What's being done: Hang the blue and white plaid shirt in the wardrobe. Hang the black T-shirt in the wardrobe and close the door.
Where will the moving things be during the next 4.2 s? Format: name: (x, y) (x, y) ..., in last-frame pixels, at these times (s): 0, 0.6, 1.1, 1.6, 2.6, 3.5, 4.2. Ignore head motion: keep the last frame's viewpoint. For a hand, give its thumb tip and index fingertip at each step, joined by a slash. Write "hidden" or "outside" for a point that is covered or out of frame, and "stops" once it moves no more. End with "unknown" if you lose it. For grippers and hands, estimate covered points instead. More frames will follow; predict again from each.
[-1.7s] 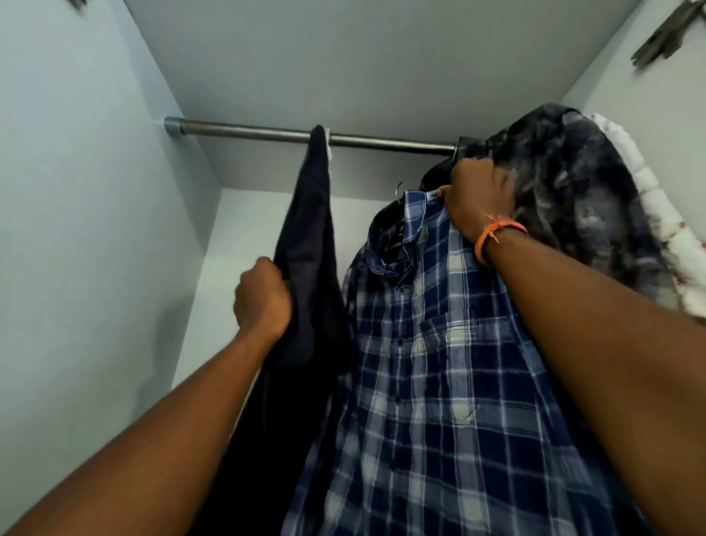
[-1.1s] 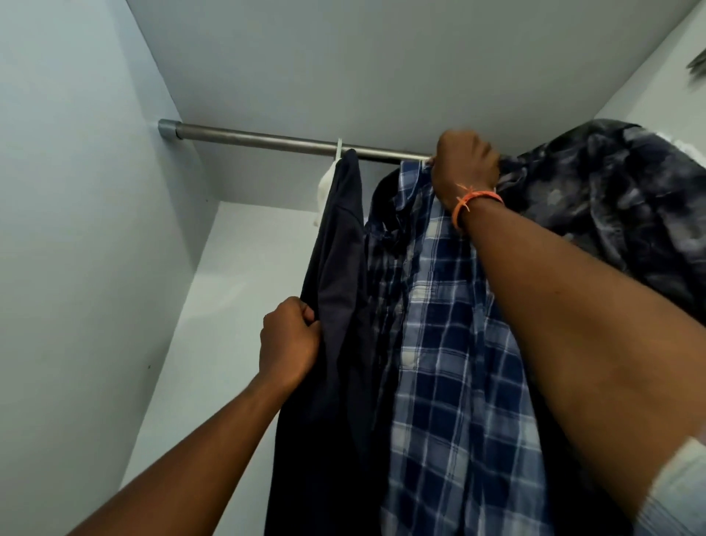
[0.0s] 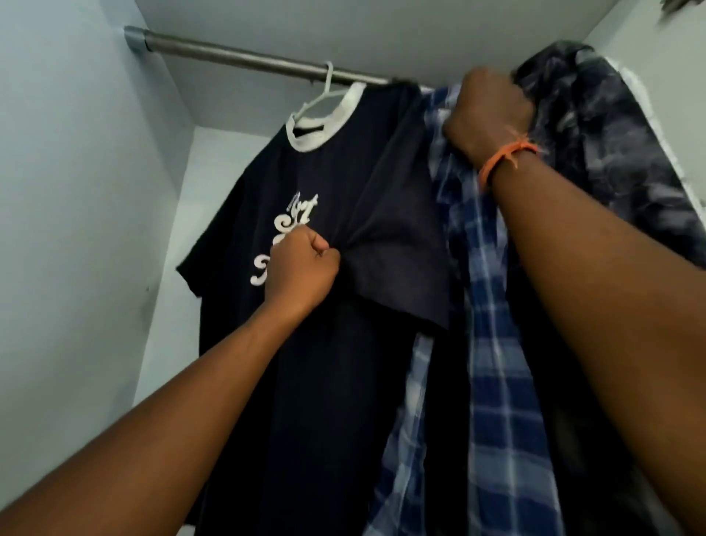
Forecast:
blue and white plaid shirt: (474, 332) (534, 357) (691, 72) stops
navy T-shirt with white collar: (325, 309) (344, 316) stops
left hand: (325, 249)/(324, 252) (480, 406)/(452, 391) outside unknown
right hand: (462, 113)/(473, 97) (547, 258)/(578, 241) outside/(603, 439) unknown

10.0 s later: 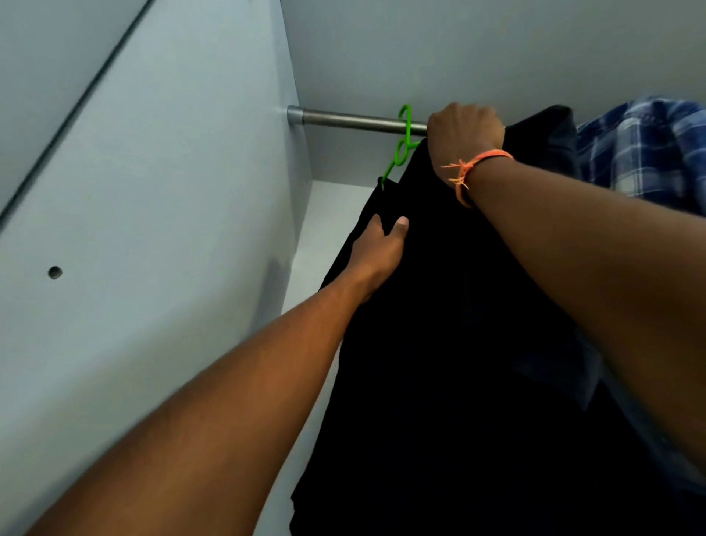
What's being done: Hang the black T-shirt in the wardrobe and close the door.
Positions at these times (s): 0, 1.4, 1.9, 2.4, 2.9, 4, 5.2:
black T-shirt on green hanger: (430, 365) outside hidden hidden hidden hidden hidden
left hand: (404, 215)/(393, 212) (551, 192)/(514, 269) unknown
right hand: (452, 121)/(451, 121) outside/(700, 229) unknown

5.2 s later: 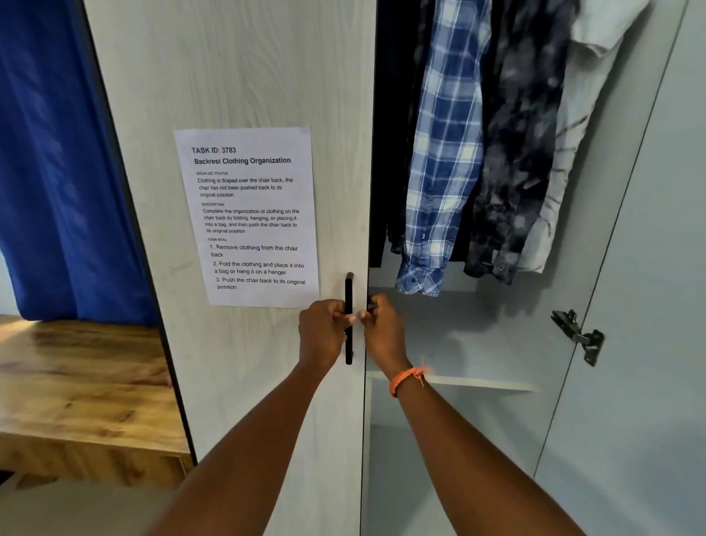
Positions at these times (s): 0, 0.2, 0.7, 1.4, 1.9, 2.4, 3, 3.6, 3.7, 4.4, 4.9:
wardrobe door with paper sheet: (259, 265) (257, 271) (196, 369) (196, 369) (196, 369) (196, 369) (261, 309) (266, 309) (266, 309) (258, 314) (259, 312)
wardrobe door with keyhole: (645, 343) (645, 343) (645, 343) outside outside (540, 355) (509, 311) (502, 317) (501, 320) (500, 317) (493, 316)
left hand: (350, 316)/(346, 322) (353, 319)/(351, 317) (430, 434)/(434, 431) outside outside (403, 408)/(408, 436) (355, 304)/(373, 282) (359, 301)/(359, 270) (354, 308)/(326, 289) (345, 318)/(350, 333) (345, 313)/(341, 333)
right hand: (364, 311)/(364, 308) (368, 317)/(365, 312) (482, 451)/(493, 432) outside outside (430, 412)/(419, 431) (377, 343)/(389, 356) (371, 331)/(389, 342) (372, 332)/(391, 343) (373, 332)/(392, 344) (371, 325)/(389, 335)

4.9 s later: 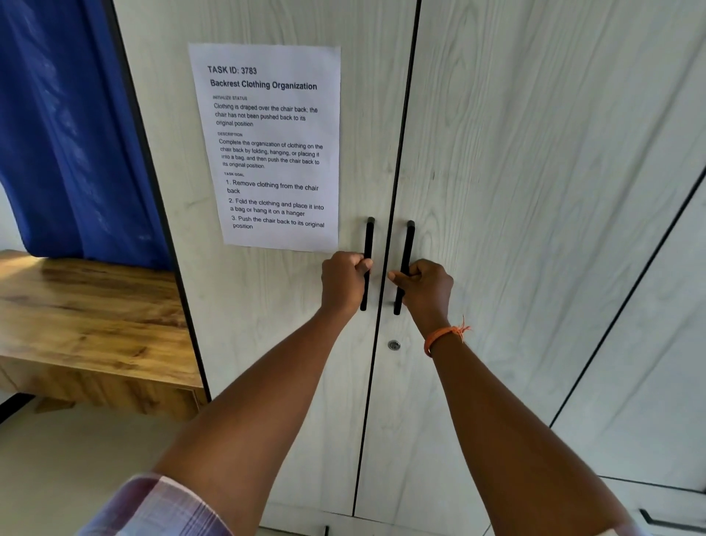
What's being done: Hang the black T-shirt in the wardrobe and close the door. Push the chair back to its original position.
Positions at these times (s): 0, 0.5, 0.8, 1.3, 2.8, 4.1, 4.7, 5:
wardrobe door with paper sheet: (281, 252) (143, 456) stops
wardrobe door with keyhole: (518, 271) (396, 496) stops
left hand: (365, 260)/(360, 280) (332, 345)/(327, 328) outside unknown
right hand: (391, 274)/(408, 285) (375, 331)/(394, 329) outside outside outside outside outside outside

